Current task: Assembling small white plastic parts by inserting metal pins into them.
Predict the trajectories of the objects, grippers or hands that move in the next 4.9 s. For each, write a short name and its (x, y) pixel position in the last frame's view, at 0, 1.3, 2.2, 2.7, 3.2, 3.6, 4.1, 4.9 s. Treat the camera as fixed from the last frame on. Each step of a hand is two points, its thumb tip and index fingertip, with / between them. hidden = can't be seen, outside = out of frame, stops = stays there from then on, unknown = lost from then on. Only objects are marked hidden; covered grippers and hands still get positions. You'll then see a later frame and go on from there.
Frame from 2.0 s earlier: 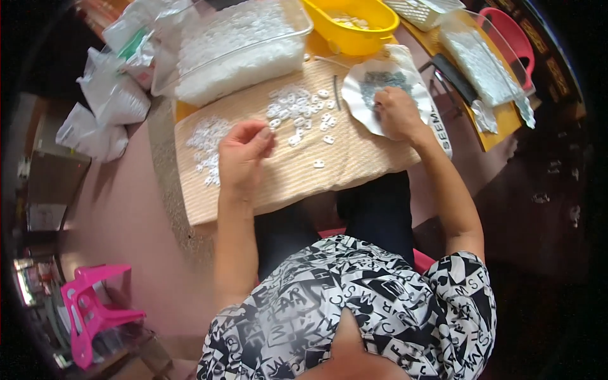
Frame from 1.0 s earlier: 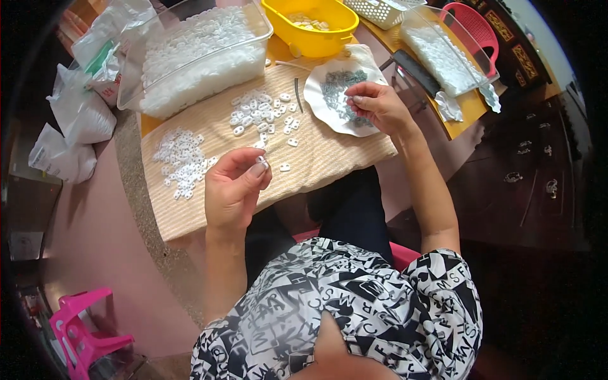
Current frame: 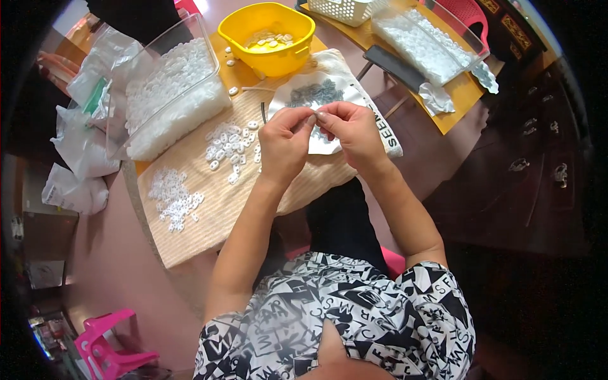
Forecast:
small white plastic insert: hidden hidden (255, 194) (234, 202) (236, 200) (238, 199) (234, 199) (169, 190)
small metal pin: (316, 114) hidden (267, 173) (238, 197) (238, 196) (238, 197) (233, 198) hidden
left hand: (312, 118)/(311, 114) (304, 115)/(306, 117) (247, 191)/(250, 184) (230, 205)/(232, 196) unknown
right hand: (320, 114)/(316, 114) (326, 100)/(325, 100) (273, 167)/(269, 170) (243, 192)/(238, 195) (241, 189)/(239, 193) (240, 192)/(240, 194) (237, 195)/(236, 197) (260, 154)/(254, 149)

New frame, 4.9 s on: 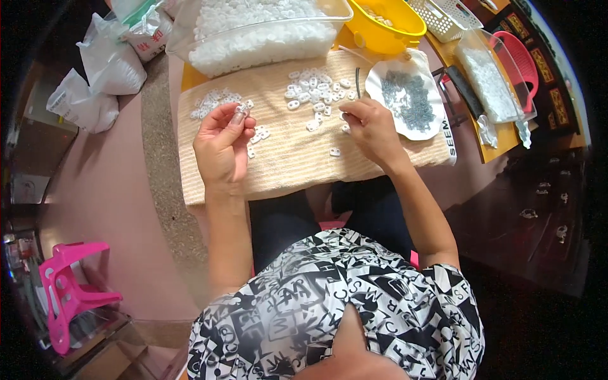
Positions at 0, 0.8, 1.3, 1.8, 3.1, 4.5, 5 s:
small white plastic insert: (241, 110) (288, 120) (336, 142) (339, 143) (342, 147) (334, 149) (333, 141)
white oval plastic housing: (343, 116) (332, 105) (356, 131) (354, 134) (349, 141) (337, 147) (335, 141)
left hand: (241, 116)/(237, 106) (283, 123)/(283, 114) (333, 144)/(333, 133) (338, 146)/(335, 135) (340, 153)/(337, 140) (336, 163)/(330, 133) (335, 155)/(332, 129)
right hand: (350, 113)/(346, 106) (340, 105)/(333, 97) (368, 134)/(357, 123) (367, 136)/(361, 129) (357, 147)/(356, 135) (347, 155)/(340, 140) (346, 145)/(340, 134)

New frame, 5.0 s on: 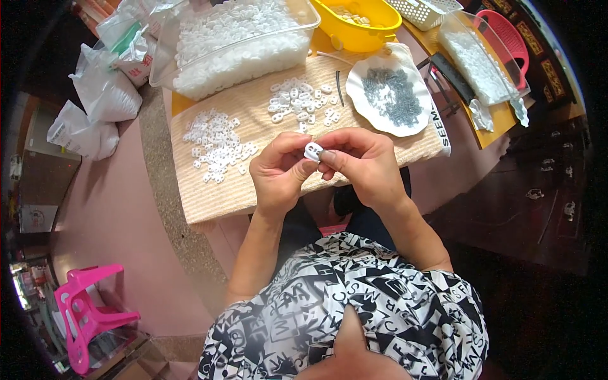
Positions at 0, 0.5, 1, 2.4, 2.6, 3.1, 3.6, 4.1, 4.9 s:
small white plastic insert: (312, 152) (359, 34) hidden hidden hidden hidden hidden hidden hidden
white oval plastic housing: (313, 151) (359, 34) hidden hidden hidden hidden hidden hidden hidden
small white plastic insert: hidden hidden hidden (297, 113) (294, 117) (296, 140) (324, 160) (328, 162) (317, 153)
left hand: (315, 165)/(309, 140) (292, 147)/(287, 134) (260, 118)/(259, 112) (298, 117)/(296, 117) (290, 120)/(290, 115) (296, 142)/(295, 135) (321, 165)/(320, 152) (326, 166)/(323, 155) (313, 155)/(312, 147)
right hand: (325, 154)/(318, 144) (363, 35)/(362, 31) (394, 69)/(395, 62) (386, 94)/(386, 93) (384, 95)/(384, 92) (385, 88)/(380, 86) (350, 159)/(339, 150) (344, 158)/(339, 153) (381, 105)/(383, 105)

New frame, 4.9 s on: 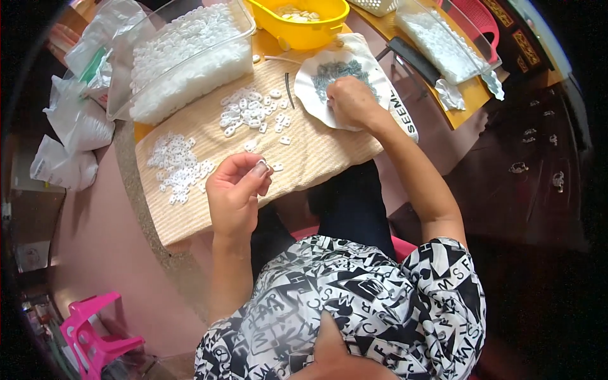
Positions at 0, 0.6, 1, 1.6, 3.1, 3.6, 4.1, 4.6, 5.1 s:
small white plastic insert: (263, 163) (259, 163) (260, 162) (272, 167) (267, 169) (254, 153) (191, 152) (177, 157) (180, 157)
small metal pin: hidden hidden (334, 80) (275, 160) (267, 166) (255, 151) hidden hidden hidden
left hand: (259, 166)/(258, 159) (257, 166)/(256, 158) (257, 165)/(256, 158) (269, 171)/(270, 162) (268, 170)/(267, 169) (253, 158)/(251, 152) (191, 159)/(186, 151) (176, 163)/(173, 155) (179, 162)/(177, 153)
right hand: (335, 100)/(337, 100) (339, 88)/(340, 87) (336, 83)/(335, 82) (286, 147)/(275, 149) (274, 159)/(271, 162) (267, 145)/(256, 146) (312, 132)/(307, 123) (286, 127)/(281, 124) (267, 140)/(263, 138)

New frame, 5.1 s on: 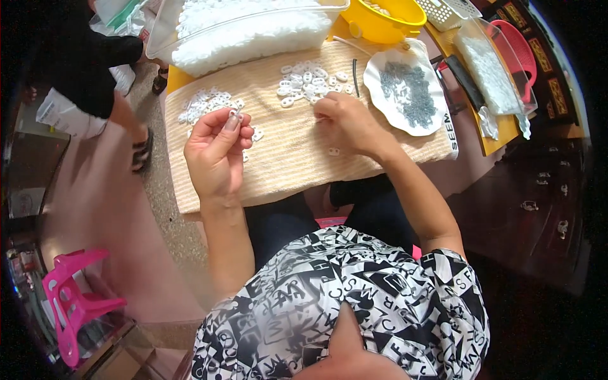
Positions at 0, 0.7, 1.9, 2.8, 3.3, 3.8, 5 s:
small white plastic insert: (235, 114) (246, 116) (337, 145) (346, 149) (348, 151) (346, 153) (350, 173)
white oval plastic housing: hidden (303, 101) (354, 152) (370, 137) (365, 141) (364, 144) (356, 166)
left hand: (232, 120)/(231, 110) (244, 121)/(244, 112) (334, 149)/(333, 138) (341, 153)/(340, 142) (343, 155)/(344, 146) (343, 156)/(341, 148) (353, 183)/(358, 153)
right hand: (326, 120)/(322, 117) (306, 102)/(308, 100) (358, 156)/(356, 139) (378, 139)/(372, 136) (373, 144)/(366, 137) (370, 150)/(365, 141) (366, 166)/(361, 161)

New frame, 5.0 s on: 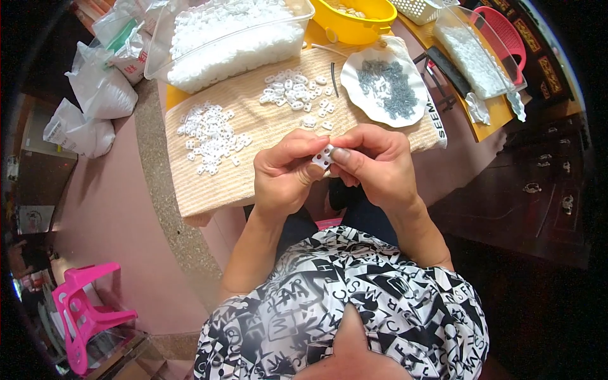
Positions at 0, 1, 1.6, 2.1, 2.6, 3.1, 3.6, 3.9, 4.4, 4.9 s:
small white plastic insert: (320, 161) (313, 140) (320, 141) (311, 140) (314, 148) (317, 156) (315, 165) (315, 169) (316, 163) (309, 150)
white oval plastic housing: (326, 154) (332, 125) (335, 127) (328, 131) (326, 132) (320, 148) (318, 161) (318, 167) (318, 161) (310, 148)
left hand: (325, 170)/(326, 141) (312, 142)/(311, 133) (317, 148)/(313, 134) (310, 146)/(308, 133) unknown
right hand: (335, 153)/(331, 150) (340, 127)/(335, 123) (344, 127)/(337, 124) (340, 130)/(333, 131) (336, 132)/(331, 134) (331, 144)/(328, 147) (327, 156)/(328, 159) (324, 162)/(327, 165) (326, 156)/(326, 162) (321, 146)/(314, 149)

